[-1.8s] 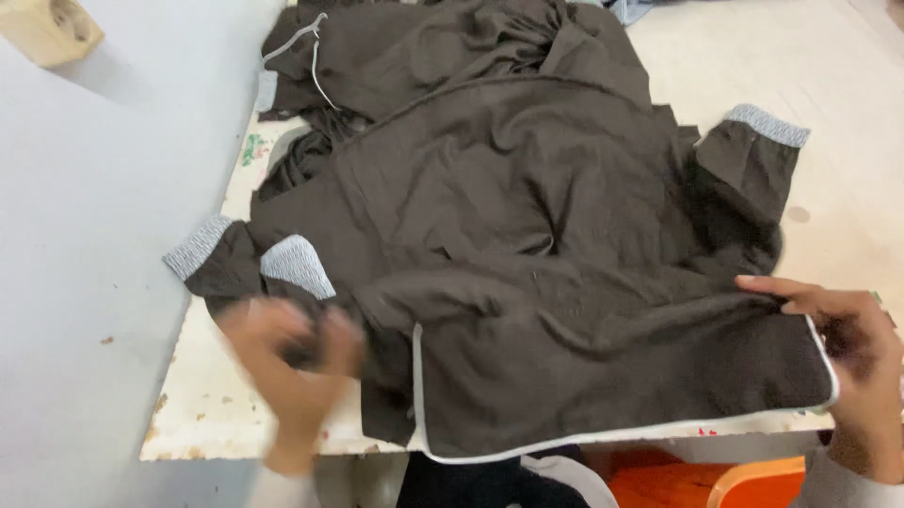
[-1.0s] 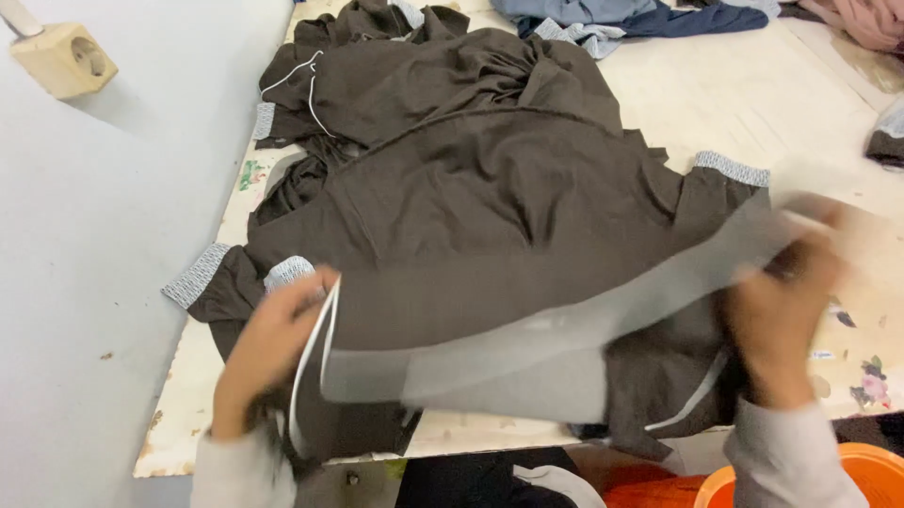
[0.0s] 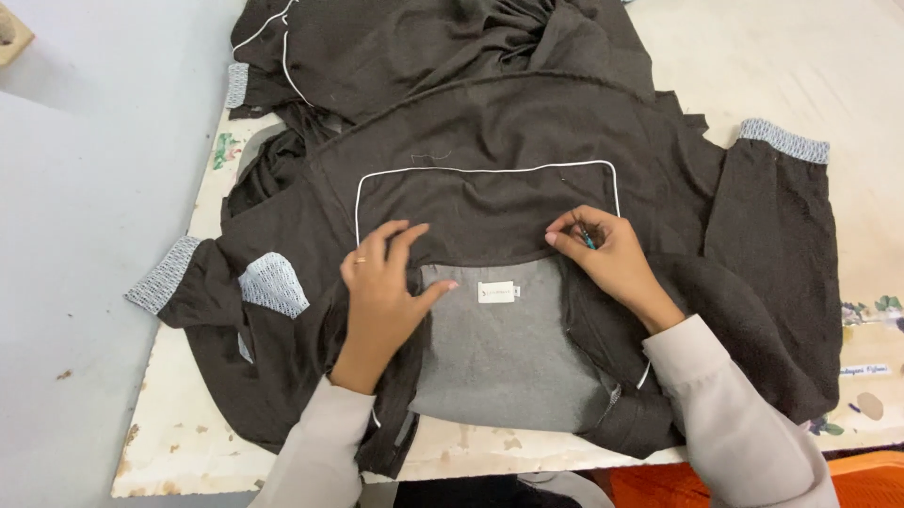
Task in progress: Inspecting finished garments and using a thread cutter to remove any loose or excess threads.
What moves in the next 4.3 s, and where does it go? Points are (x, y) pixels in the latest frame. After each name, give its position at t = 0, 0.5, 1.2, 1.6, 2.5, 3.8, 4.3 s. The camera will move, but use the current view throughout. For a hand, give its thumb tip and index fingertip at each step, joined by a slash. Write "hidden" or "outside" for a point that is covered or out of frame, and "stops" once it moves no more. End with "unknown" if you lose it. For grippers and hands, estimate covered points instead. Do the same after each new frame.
dark brown jacket with gray inside and white piping: (516, 268) (514, 271) (514, 271) (514, 271) (498, 261) (502, 266) (513, 271)
teal and black thread cutter: (586, 237) (592, 250) (567, 247) (593, 238) (572, 277) (719, 239) hidden
left hand: (453, 286)/(423, 229) (443, 285)/(432, 247) (428, 151)/(413, 161) (348, 126)/(344, 119) (521, 321)/(544, 295) (443, 377)/(406, 339) (345, 398)/(360, 359)
right hand: (550, 238)/(552, 229) (568, 259)/(569, 253) (559, 252)/(560, 240) (572, 229)/(571, 237) (576, 287)/(560, 260) (707, 251)/(746, 211) (529, 278)/(499, 250)

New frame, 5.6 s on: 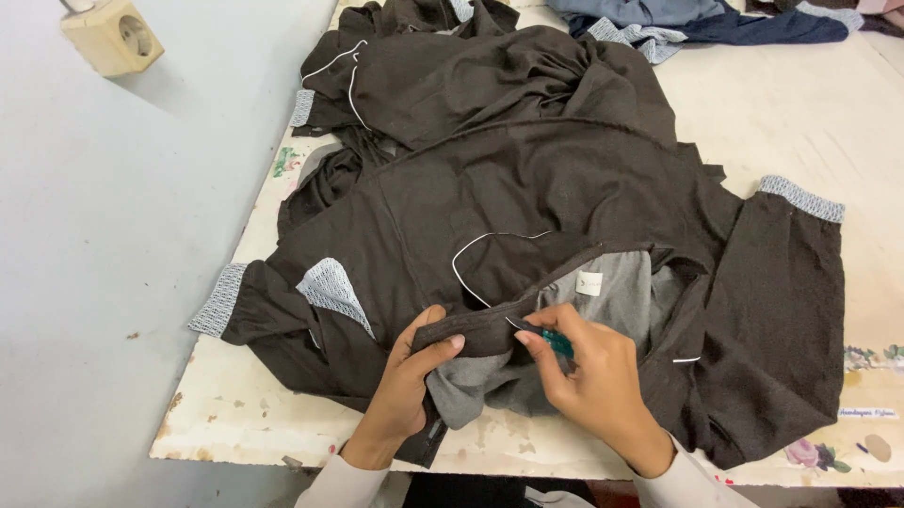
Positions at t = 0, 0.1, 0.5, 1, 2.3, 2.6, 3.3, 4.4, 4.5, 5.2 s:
dark brown jacket with gray inside and white piping: (544, 289) (543, 290) (540, 292) (539, 296) (533, 294) (606, 312) (560, 319) (562, 322) (561, 323) (543, 319)
teal and black thread cutter: (545, 337) (551, 336) (539, 351) (601, 368) hidden hidden (551, 253) (602, 300) (609, 308) (541, 312)
left hand: (462, 337)/(422, 354) (458, 337)/(421, 356) (456, 350)/(413, 361) (456, 374)/(412, 378) (364, 370)/(376, 326) (382, 417)/(395, 345) (522, 269)/(502, 274) (527, 307)/(509, 285) (536, 313)/(508, 292) (522, 285)/(514, 287)
right hand: (526, 334)/(533, 330) (530, 338)/(540, 326) (516, 353)/(529, 338) (559, 350)/(556, 352) (853, 259)/(847, 267) (901, 124)/outside (541, 269)/(536, 231) (606, 305)/(582, 279) (608, 311)/(584, 291) (531, 315)/(554, 309)

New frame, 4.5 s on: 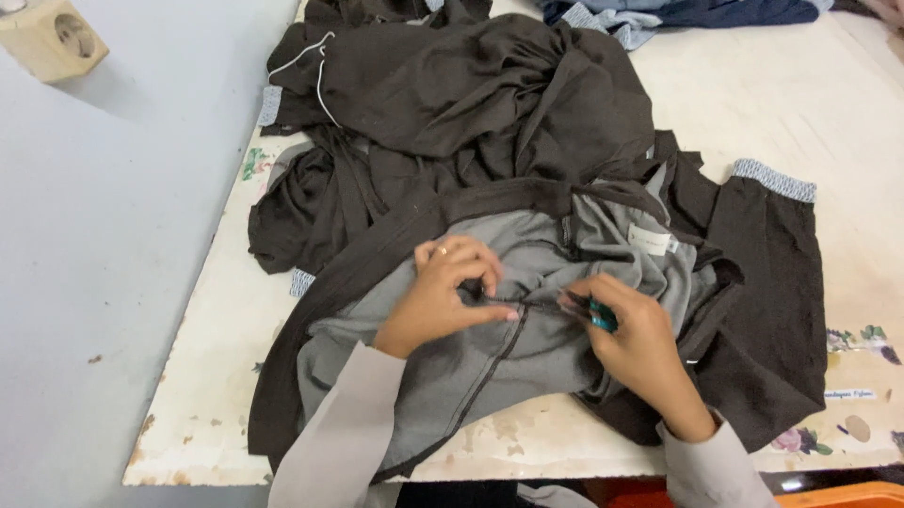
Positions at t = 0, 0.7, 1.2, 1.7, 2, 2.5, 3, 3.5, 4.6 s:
dark brown jacket with gray inside and white piping: (544, 325) (516, 321) (520, 322) (519, 329) (522, 335) (513, 336) (509, 345) (517, 318) (535, 324)
teal and black thread cutter: (590, 310) (521, 318) (570, 307) (578, 334) (583, 354) (547, 324) (563, 331) (526, 339) (557, 446)
left hand: (516, 319)/(487, 299) (501, 291)/(493, 293) (503, 311)/(507, 274) (503, 301)/(501, 251) (511, 328)/(507, 252) (504, 316)/(500, 243) (504, 335)/(504, 247) (511, 331)/(499, 248) (475, 310)/(453, 289)
right hand: (590, 313)/(564, 294) (511, 322)/(534, 315) (546, 309)/(567, 286) (570, 317)/(532, 306) (557, 337)/(550, 344) (562, 324)/(563, 318) (543, 329)/(546, 307) (526, 337)/(511, 299) (577, 420)/(581, 433)

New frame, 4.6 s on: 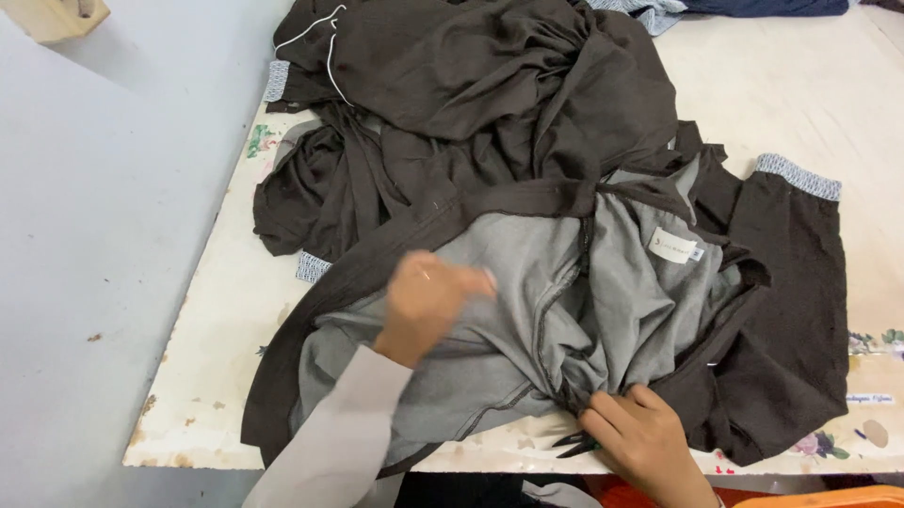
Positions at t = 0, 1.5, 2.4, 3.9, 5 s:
dark brown jacket with gray inside and white piping: (558, 317) (603, 292) (629, 288) (612, 290) (612, 297)
teal and black thread cutter: (576, 443) (781, 194) (592, 308) (495, 304) (513, 281)
left hand: (494, 301)/(470, 278) (427, 276)/(400, 241) (524, 305)/(512, 302) (471, 253)/(476, 264) (470, 259)/(443, 228)
right hand: (599, 418)/(601, 431) (792, 206)/(790, 173) (569, 310)/(580, 290) (481, 307)/(496, 290) (490, 274)/(501, 268)

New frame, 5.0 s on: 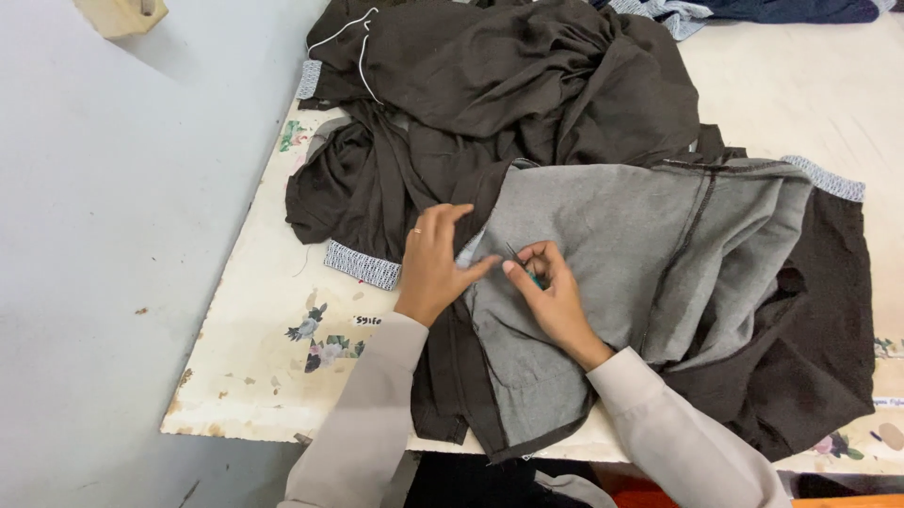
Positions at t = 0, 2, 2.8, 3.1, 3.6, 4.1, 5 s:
dark brown jacket with gray inside and white piping: (629, 289) (597, 305) (596, 305) (602, 306) (599, 312) (580, 309) (575, 311)
teal and black thread cutter: (531, 272) hidden (485, 257) (526, 248) (723, 194) (625, 223) (448, 276)
left hand: (491, 249)/(467, 219) (400, 265)/(381, 235) (438, 291)/(389, 242) (435, 290)/(383, 240) (426, 289)/(382, 239) (419, 287)/(366, 233) (428, 298)/(374, 238)
right hand: (509, 265)/(520, 260) (814, 233)/(806, 217) (453, 254)/(453, 253) (493, 237)/(493, 245) (699, 163)/(703, 183) unknown

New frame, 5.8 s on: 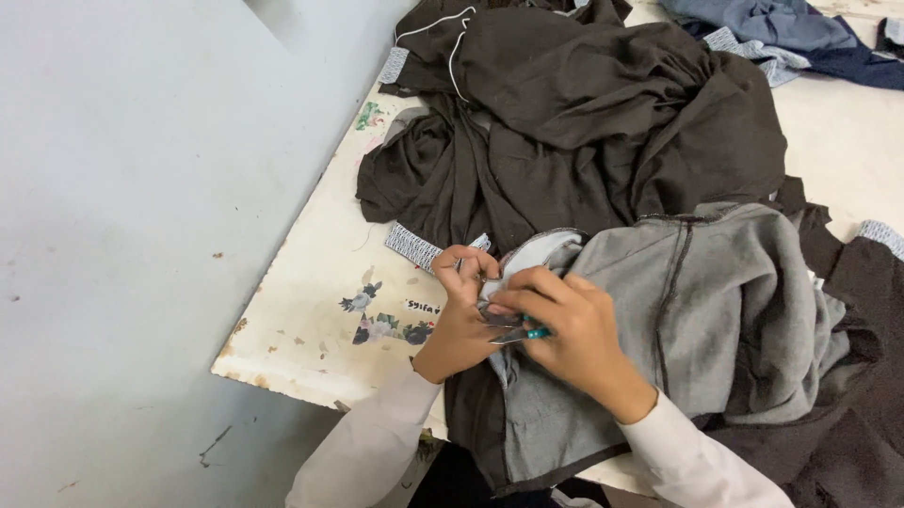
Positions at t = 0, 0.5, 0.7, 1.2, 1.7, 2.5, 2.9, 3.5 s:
dark brown jacket with gray inside and white piping: (664, 346) (640, 342) (646, 340) (653, 335) (651, 340) (680, 367) stops
teal and black thread cutter: (523, 333) (655, 298) (780, 317) (598, 432) (582, 431) outside outside outside
left hand: (527, 313)/(472, 255) (467, 290)/(447, 251) (433, 293)/(418, 283) (505, 399)/(460, 418) (491, 469)/(497, 499) (559, 482)/(572, 504) stops
right hand: (516, 317)/(494, 303) (647, 264)/(643, 279) (728, 285)/(738, 303) (565, 428)/(565, 423) (561, 445)/(569, 409) outside outside outside

